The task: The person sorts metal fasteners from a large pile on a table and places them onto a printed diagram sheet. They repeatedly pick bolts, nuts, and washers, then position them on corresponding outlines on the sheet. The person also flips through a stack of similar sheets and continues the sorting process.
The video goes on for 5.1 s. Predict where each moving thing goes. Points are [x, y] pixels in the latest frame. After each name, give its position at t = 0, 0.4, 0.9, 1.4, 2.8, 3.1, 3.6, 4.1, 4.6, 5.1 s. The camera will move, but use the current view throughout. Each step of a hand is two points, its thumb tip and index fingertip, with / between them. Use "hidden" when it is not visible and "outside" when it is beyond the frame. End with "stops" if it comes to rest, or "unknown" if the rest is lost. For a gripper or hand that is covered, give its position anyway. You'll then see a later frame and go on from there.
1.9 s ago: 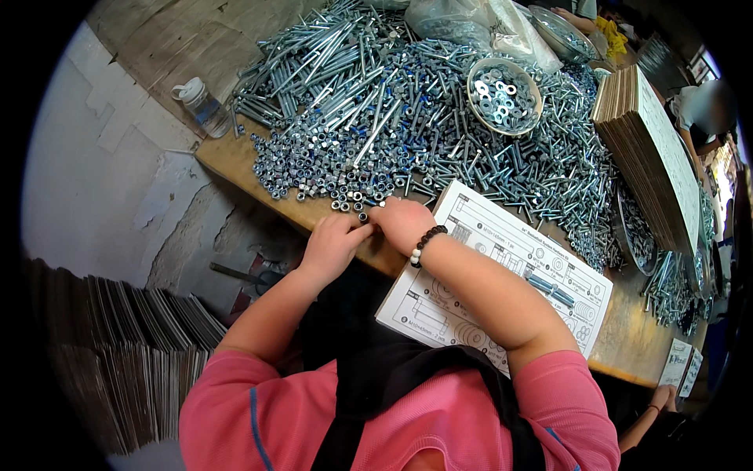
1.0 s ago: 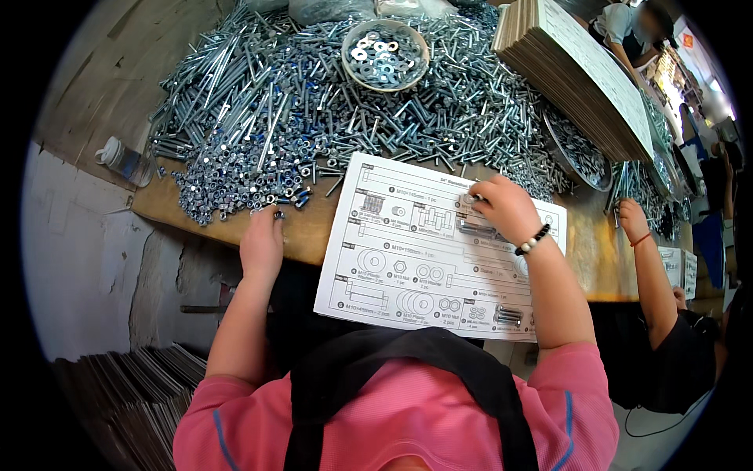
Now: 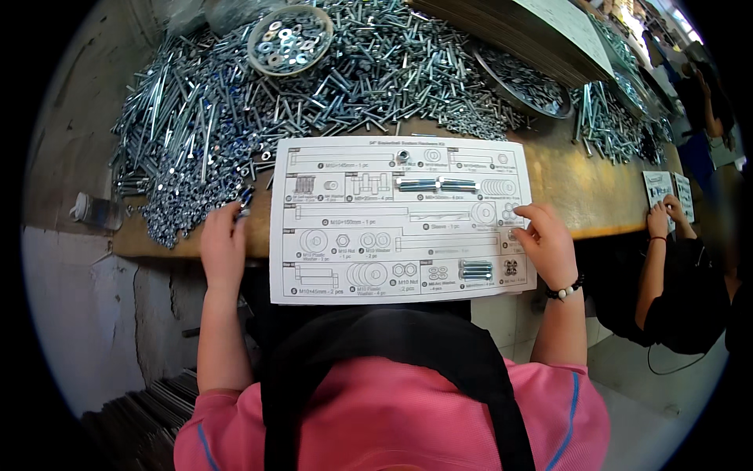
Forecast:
silver hex nut: [244, 212] [344, 240] stops
pair of silver hex nuts: hidden hidden [379, 278] [407, 270] stops
flat silver washer: hidden hidden hidden hidden hidden [309, 22] [431, 141] [435, 155] stops
pair of flat silver washers: hidden hidden hidden hidden hidden [275, 32] [310, 107] [314, 110] [379, 233] [376, 233]
left hand: [243, 221]/[240, 208] [337, 246]/[341, 232] [375, 285]/[375, 268] [404, 280]/[407, 255] [274, 47]/[276, 43] [278, 41]/[274, 39] [306, 109]/[300, 108] [312, 117]/[305, 119] [378, 236]/[364, 230] [352, 244]/[361, 234]
right hand: [516, 234]/[517, 214] [471, 246]/[470, 227] [459, 248]/[457, 230] [445, 241]/[442, 225] [304, 33]/[306, 31] [307, 21]/[314, 20] [433, 138]/[438, 137] [439, 164]/[441, 152] [436, 173]/[433, 157] [411, 245]/[398, 242]

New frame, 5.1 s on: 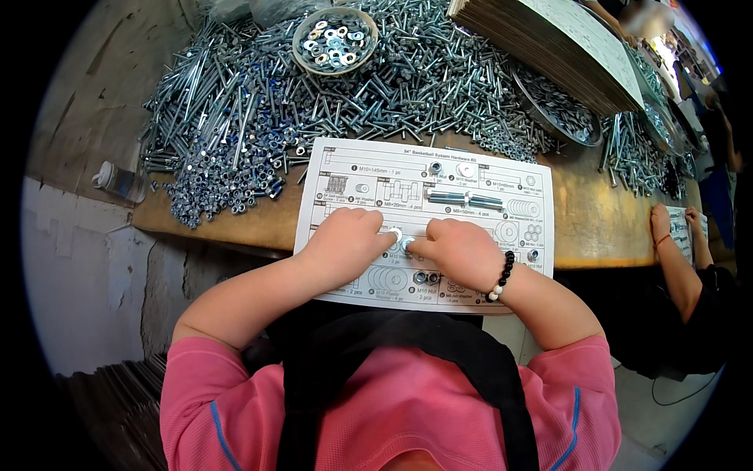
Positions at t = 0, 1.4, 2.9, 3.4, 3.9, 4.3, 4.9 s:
bunch of short blue-tipped bolts: hidden [278, 192] [407, 183] [393, 190] [393, 195] [396, 195] [375, 195]
left hand: [377, 247]/[386, 239] [264, 200]/[263, 195] [325, 162]/[329, 153] [358, 202]/[368, 184] [358, 195]/[376, 181] [381, 190]/[392, 180] [366, 208]/[375, 181]
right hand: [433, 256]/[421, 251] [286, 188]/[289, 188] [420, 186]/[424, 183] [417, 195]/[415, 192] [417, 198]/[413, 195] [419, 194]/[414, 194] [405, 211]/[408, 205]

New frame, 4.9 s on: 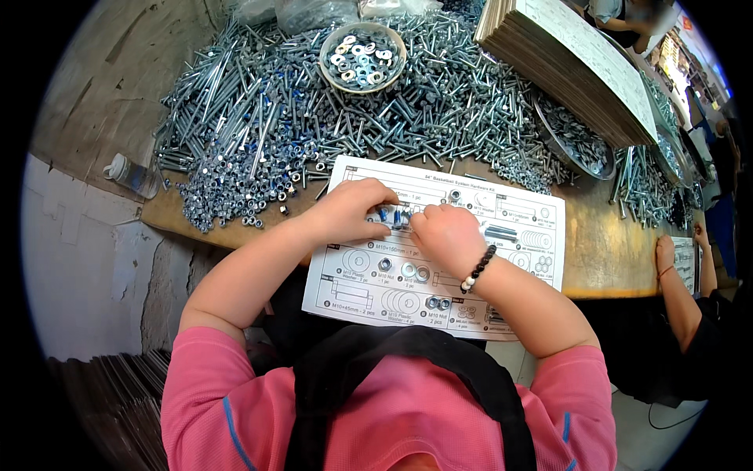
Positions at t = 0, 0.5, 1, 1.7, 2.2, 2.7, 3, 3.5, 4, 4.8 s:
bunch of short blue-tipped bolts: [394, 217] [419, 213] stops
long silver bolt: hidden hidden hidden hidden [282, 141] [351, 153] [400, 185] stops
long silver bolt: hidden hidden hidden hidden [282, 144] [346, 158] [393, 191] [402, 187] [474, 208] [484, 281]
left hand: [384, 229]/[394, 202] [415, 224]/[425, 201] [425, 225]/[431, 202] [283, 151]/[271, 143] [281, 143]/[270, 147] [326, 167]/[329, 157] [373, 187]/[374, 178] [351, 179]/[357, 171] [426, 209]/[424, 199] [427, 279]/[433, 270]
right hand: [422, 234]/[425, 229] [441, 223]/[441, 220] [449, 229]/[450, 229] [353, 162]/[353, 159] [290, 149]/[288, 142] [384, 154]/[385, 148] [430, 195]/[434, 189] [451, 185]/[454, 186] [507, 225]/[509, 214] [532, 288]/[530, 285]

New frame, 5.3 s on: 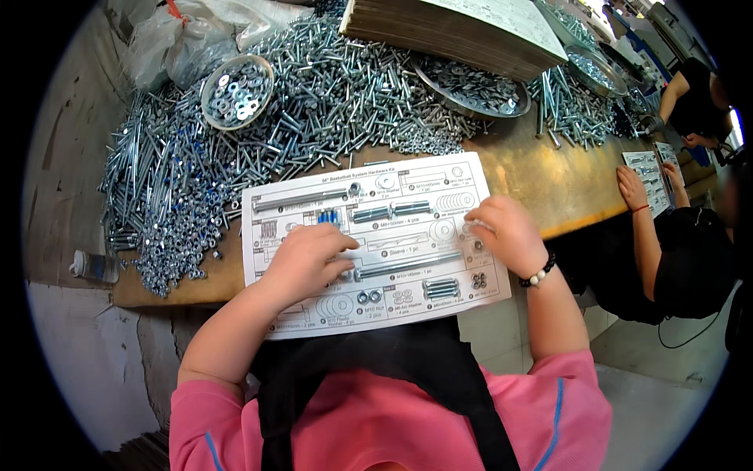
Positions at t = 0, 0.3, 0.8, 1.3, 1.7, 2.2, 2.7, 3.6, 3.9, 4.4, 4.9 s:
stack of large silver washers: hidden hidden hidden hidden [482, 81] [390, 205] [383, 214] [398, 238] [411, 218] [447, 202] [456, 199]
stack of large silver washers: hidden hidden hidden hidden [482, 82] [396, 205] [390, 215] [412, 233] [423, 227] [419, 280] [449, 213]
left hand: [347, 266]/[350, 250] [316, 248]/[316, 232] [302, 247]/[303, 234] [299, 245]/[300, 231] [318, 227]/[316, 193] [401, 242]/[408, 172] [391, 244]/[400, 197] [393, 252]/[404, 220] [411, 231]/[421, 196] [439, 211]/[449, 194] [439, 233]/[466, 203]
right hand: [475, 225]/[473, 217] [501, 110]/[501, 104] [493, 114]/[497, 102] [501, 104]/[501, 103] [481, 82]/[476, 84] [405, 182]/[378, 189] [403, 202]/[374, 205] [396, 257]/[378, 226] [408, 251]/[394, 224] [413, 304]/[398, 277] [439, 231]/[426, 219]

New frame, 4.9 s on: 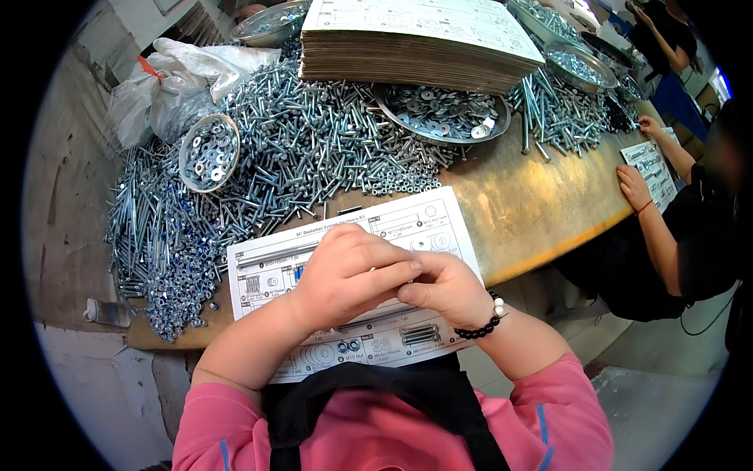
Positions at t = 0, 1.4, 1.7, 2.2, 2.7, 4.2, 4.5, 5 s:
printed hardware diagram sheet: [356, 285] [356, 285] [356, 285] [356, 285] [356, 285] [350, 289] [350, 291] [402, 281]
stack of large silver washers: [406, 271] [334, 219] [379, 213] [407, 216] [442, 232] [599, 184] stops
left hand: [399, 291]/[417, 263] [327, 239]/[322, 208] [368, 237]/[364, 203] [406, 239]/[410, 212] [433, 242]/[440, 224] [236, 265]/[237, 243] [231, 263]/[233, 248] [265, 250]/[270, 224]
right hand: [395, 290]/[385, 277] [440, 116]/[443, 112] [397, 182]/[395, 181] [462, 195]/[453, 197] [498, 219]/[486, 218] [500, 307]/[495, 285] [500, 305]/[494, 281] [547, 283]/[540, 259]

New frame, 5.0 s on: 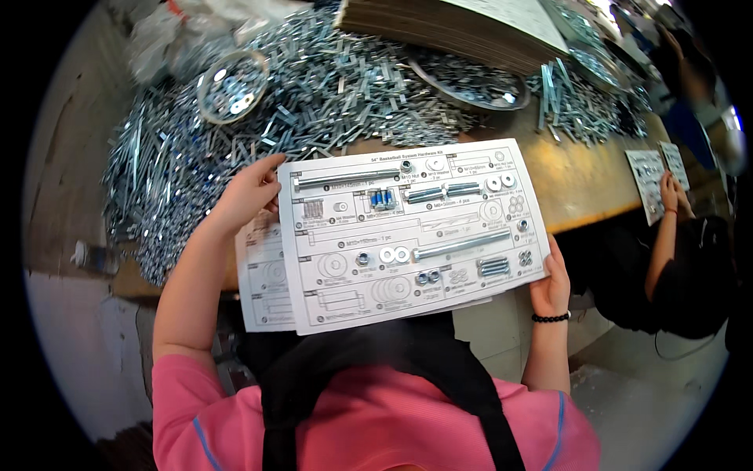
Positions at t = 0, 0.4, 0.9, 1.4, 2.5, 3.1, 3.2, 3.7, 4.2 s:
printed hardware diagram sheet: [414, 233] [510, 220] [552, 214] [560, 210] [558, 196] stops
few medium silver bolts: hidden hidden hidden hidden [353, 132] [408, 102] [408, 114] [467, 220] [441, 273]
few medium silver bolts: hidden hidden hidden hidden [344, 137] [355, 139] [354, 139] [433, 258] [431, 280]
left hand: [279, 185]/[287, 161] [408, 174]/[409, 149] [488, 162]/[485, 153] [516, 168]/[502, 157] [341, 149]/[335, 147] [344, 153]/[347, 149] [342, 152]/[347, 149] [413, 263]/[428, 255] [425, 286]/[431, 268]
right hand: [550, 255]/[544, 234] [598, 246]/[595, 232] [619, 240]/[616, 228] [626, 241]/[618, 231] [366, 138]/[365, 135] [397, 107]/[390, 107] [412, 112]/[402, 114] [462, 228]/[457, 215] [448, 286]/[449, 275]

